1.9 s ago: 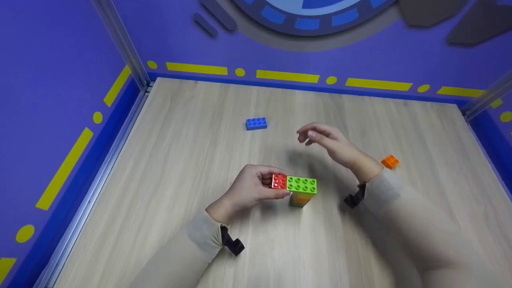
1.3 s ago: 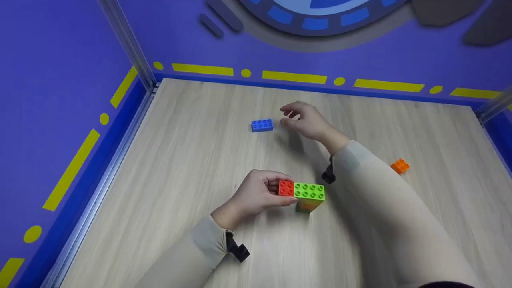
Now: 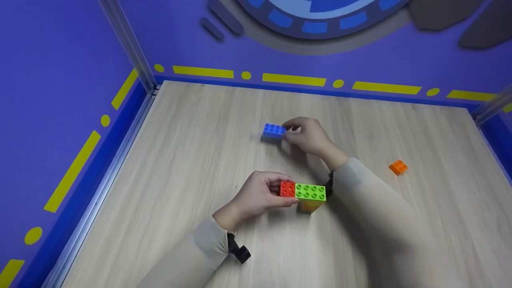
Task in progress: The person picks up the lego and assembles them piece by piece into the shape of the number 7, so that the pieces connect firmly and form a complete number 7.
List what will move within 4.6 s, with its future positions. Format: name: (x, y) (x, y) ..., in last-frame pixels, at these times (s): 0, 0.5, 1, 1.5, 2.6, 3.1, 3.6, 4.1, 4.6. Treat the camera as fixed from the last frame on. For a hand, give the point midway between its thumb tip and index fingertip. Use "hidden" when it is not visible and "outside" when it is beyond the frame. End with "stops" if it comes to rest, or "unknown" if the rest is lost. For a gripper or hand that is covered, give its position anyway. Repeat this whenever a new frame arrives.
blue 2x4 lego brick: (274, 130) (296, 141) (308, 147) (309, 172) (300, 185) stops
right hand: (285, 134) (307, 146) (321, 154) (323, 177) (312, 189) (303, 193) stops

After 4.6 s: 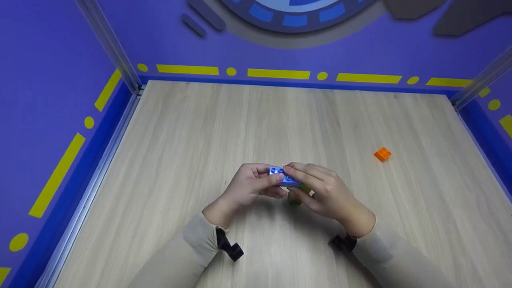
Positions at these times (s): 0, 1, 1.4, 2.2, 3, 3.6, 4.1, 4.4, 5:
orange 2x2 lego brick: (382, 154) (382, 154) (382, 154) (382, 154) (383, 146) (351, 148) (333, 163) (325, 167) (312, 176)
right hand: (288, 181) (308, 166) (367, 133) (393, 148) (384, 147) (352, 151) (333, 167) (326, 171) (311, 179)

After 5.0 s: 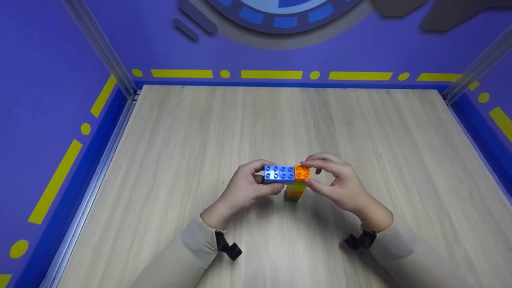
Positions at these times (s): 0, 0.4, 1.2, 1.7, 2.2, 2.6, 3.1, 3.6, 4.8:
blue 2x4 lego brick: (279, 174) (280, 173) (279, 174) (279, 175) (280, 171) (278, 166) (283, 153) (284, 140) (278, 127)
orange 2x2 lego brick: (302, 173) (302, 172) (302, 173) (303, 174) (303, 171) (301, 164) (305, 151) (306, 139) (294, 126)
green, orange and yellow lego stack with lime top: (295, 190) (295, 190) (294, 190) (295, 190) (295, 188) (295, 184) (299, 173) (302, 166) (296, 151)
red 2x2 lego brick: hidden hidden hidden hidden hidden hidden hidden (278, 149) (274, 134)
left hand: (284, 181) (284, 181) (284, 184) (284, 182) (274, 178) (272, 173) (276, 158) (275, 148) (271, 135)
right hand: (305, 177) (303, 174) (301, 177) (301, 178) (303, 176) (308, 171) (312, 159) (312, 145) (303, 136)

